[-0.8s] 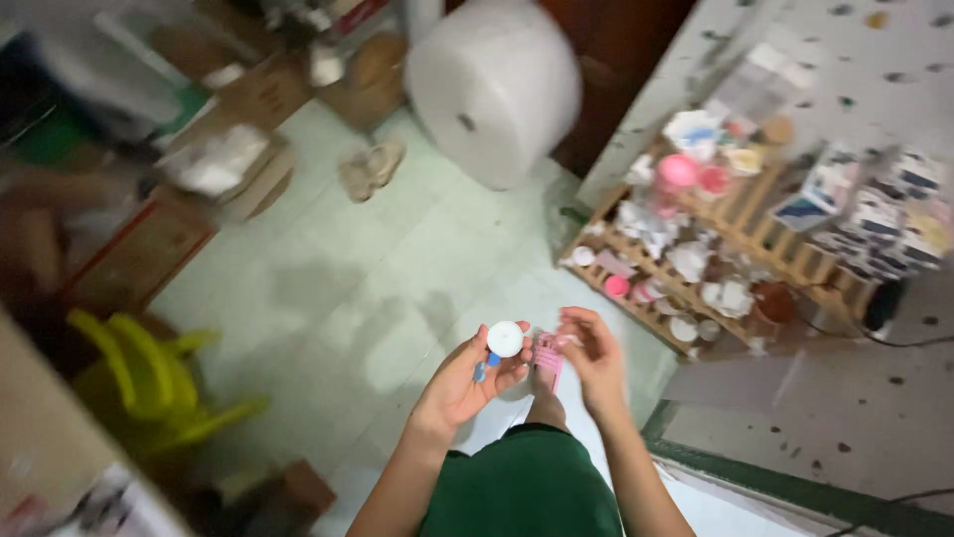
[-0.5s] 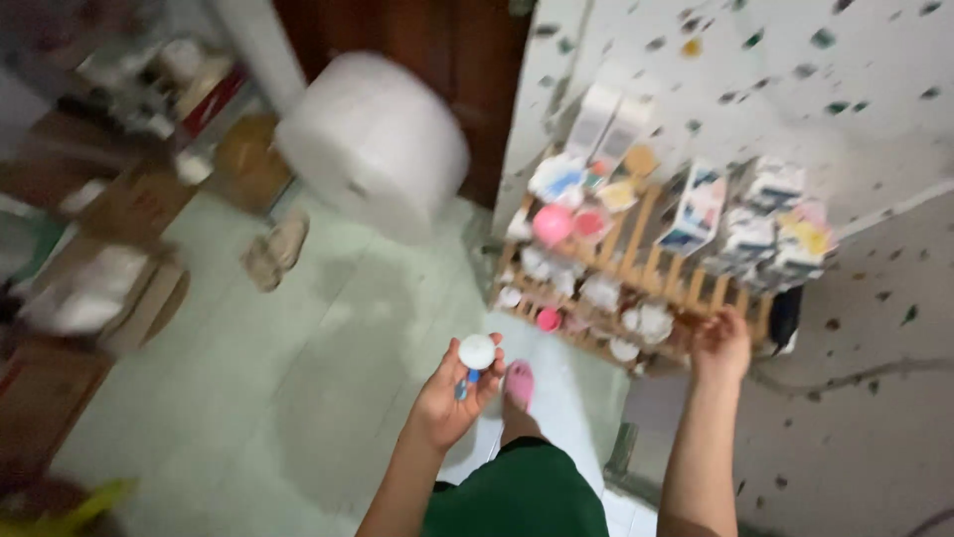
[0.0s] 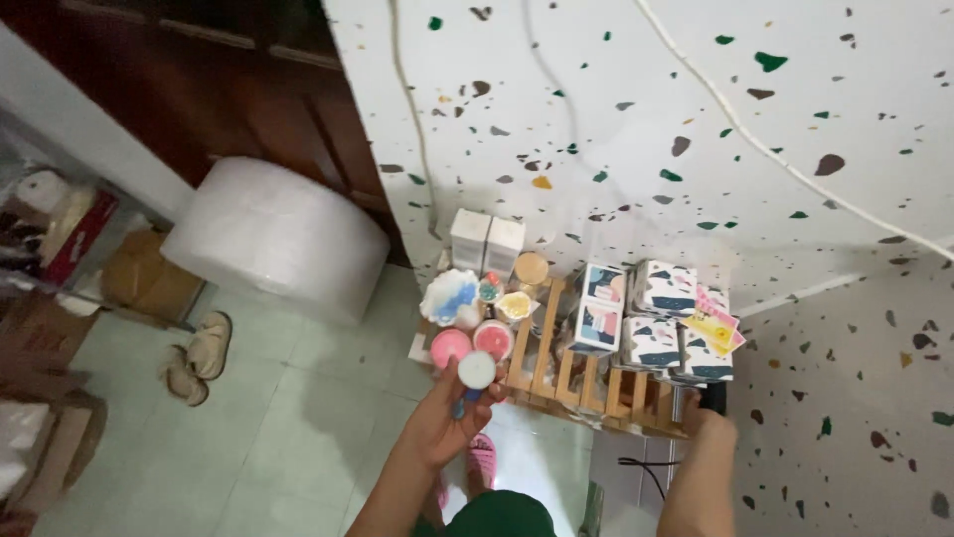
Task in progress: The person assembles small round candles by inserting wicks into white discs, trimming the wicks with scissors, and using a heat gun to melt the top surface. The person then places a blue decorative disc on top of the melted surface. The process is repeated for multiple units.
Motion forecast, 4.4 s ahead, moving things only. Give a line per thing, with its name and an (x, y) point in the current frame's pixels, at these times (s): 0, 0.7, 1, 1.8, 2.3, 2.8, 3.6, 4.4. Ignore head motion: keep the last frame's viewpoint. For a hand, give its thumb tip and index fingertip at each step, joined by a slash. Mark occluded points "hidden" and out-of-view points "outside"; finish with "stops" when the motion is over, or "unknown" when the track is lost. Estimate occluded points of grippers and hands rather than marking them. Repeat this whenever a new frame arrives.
small round white candle with blue piece: (477, 371) (568, 337) (584, 354) (582, 369) (581, 374) (578, 374) stops
black heat gun with red nozzle: (714, 397) (871, 491) (833, 484) (785, 451) (786, 458) (776, 456) (771, 429) (767, 431)
left hand: (453, 356)/(497, 365) (549, 320)/(587, 331) (560, 335)/(599, 348) (557, 353)/(590, 367) (555, 358)/(587, 374) (554, 360)/(580, 372) (545, 352)/(585, 376) (544, 350)/(583, 373)
right hand: (729, 410)/(710, 400) outside outside (908, 511)/(952, 453) (906, 520)/outside (890, 517)/(940, 462) (900, 471)/(911, 421) (902, 480)/(913, 427)

